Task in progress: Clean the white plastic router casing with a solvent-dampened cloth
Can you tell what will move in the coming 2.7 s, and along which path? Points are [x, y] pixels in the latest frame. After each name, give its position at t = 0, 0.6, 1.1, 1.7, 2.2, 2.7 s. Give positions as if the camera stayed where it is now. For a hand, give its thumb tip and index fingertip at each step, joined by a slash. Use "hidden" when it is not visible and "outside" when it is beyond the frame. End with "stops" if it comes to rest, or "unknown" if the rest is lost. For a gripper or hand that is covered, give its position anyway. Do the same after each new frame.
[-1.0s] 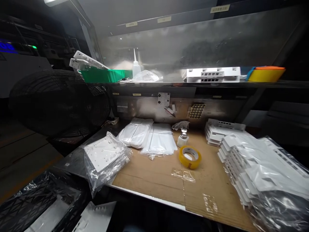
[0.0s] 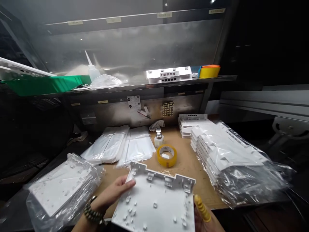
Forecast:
white plastic router casing: [155, 201] [188, 178] [186, 182] [183, 181] [164, 169] [163, 168]
left hand: [135, 180]/[138, 189] [140, 155]/[139, 152] [139, 155]/[138, 152] [137, 149]/[136, 149] [147, 158]/[145, 157] [135, 150]/[147, 141]

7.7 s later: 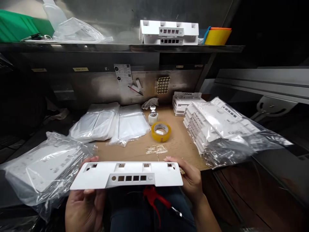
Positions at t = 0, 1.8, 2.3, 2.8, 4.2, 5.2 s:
white plastic router casing: [128, 175] [111, 177] [109, 180] [108, 178] [112, 181] [128, 174]
small white cleaning cloth: [160, 132] [159, 130] [159, 147] [151, 154] [139, 169] [169, 175]
left hand: [96, 175]/[91, 160] [75, 196]/[82, 172] [68, 199]/[71, 183] [71, 208]/[80, 183] [82, 208]/[79, 184] [95, 190]/[102, 168]
right hand: [172, 168]/[168, 160] [156, 128]/[158, 129] [160, 153]/[159, 144] [150, 154]/[147, 150] [139, 171]/[136, 169] [167, 177]/[169, 171]

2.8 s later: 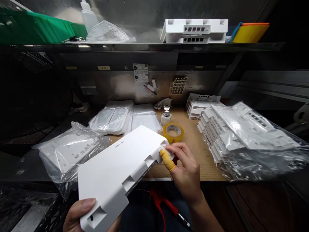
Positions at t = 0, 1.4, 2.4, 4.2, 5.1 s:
white plastic router casing: [121, 171] [126, 174] [140, 170] hidden [138, 164]
small white cleaning cloth: [167, 153] [154, 166] [188, 178] outside [192, 158]
left hand: [89, 192]/[97, 171] [99, 194]/[97, 171] [110, 180]/[117, 160] unknown
right hand: [165, 154]/[162, 149] [154, 169]/[151, 166] [184, 180]/[187, 174] outside [195, 158]/[192, 154]

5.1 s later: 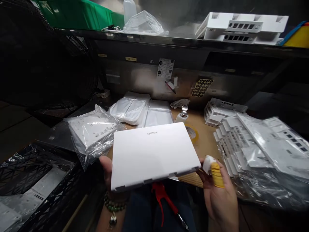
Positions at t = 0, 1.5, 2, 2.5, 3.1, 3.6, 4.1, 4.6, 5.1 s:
white plastic router casing: [154, 155] [159, 163] [160, 167] [171, 170] [170, 170] [162, 161] [161, 160] [166, 156] [154, 153]
small white cleaning cloth: [209, 164] [205, 162] [204, 162] [222, 167] [217, 167] [187, 159] [201, 153] [182, 175] [138, 191]
left hand: [102, 155]/[129, 142] [104, 163]/[128, 150] [132, 156]/[135, 152] [148, 177]/[154, 172] [147, 179]/[151, 173] [151, 178]/[160, 174] [150, 175]/[161, 172] [131, 141]/[150, 133] [139, 145]/[153, 135]
right hand: [213, 164]/[208, 160] [208, 163]/[201, 155] [207, 165]/[204, 160] [227, 168]/[212, 168] [221, 166]/[211, 165] [188, 166]/[187, 161] [201, 158]/[200, 153] [185, 180]/[185, 171] [148, 196]/[140, 189]

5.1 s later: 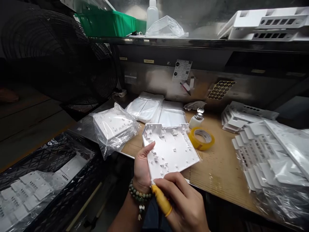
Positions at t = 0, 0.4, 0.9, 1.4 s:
white plastic router casing: [169, 151] [168, 152] [154, 153] [158, 159]
small white cleaning cloth: [154, 184] [159, 178] [204, 161] [218, 150]
left hand: [156, 142]/[169, 134] [152, 144]/[164, 133] [130, 142]/[140, 135] [135, 146]/[140, 132]
right hand: [163, 190]/[157, 182] [166, 183]/[162, 178] [213, 167]/[208, 163] [224, 156]/[218, 152]

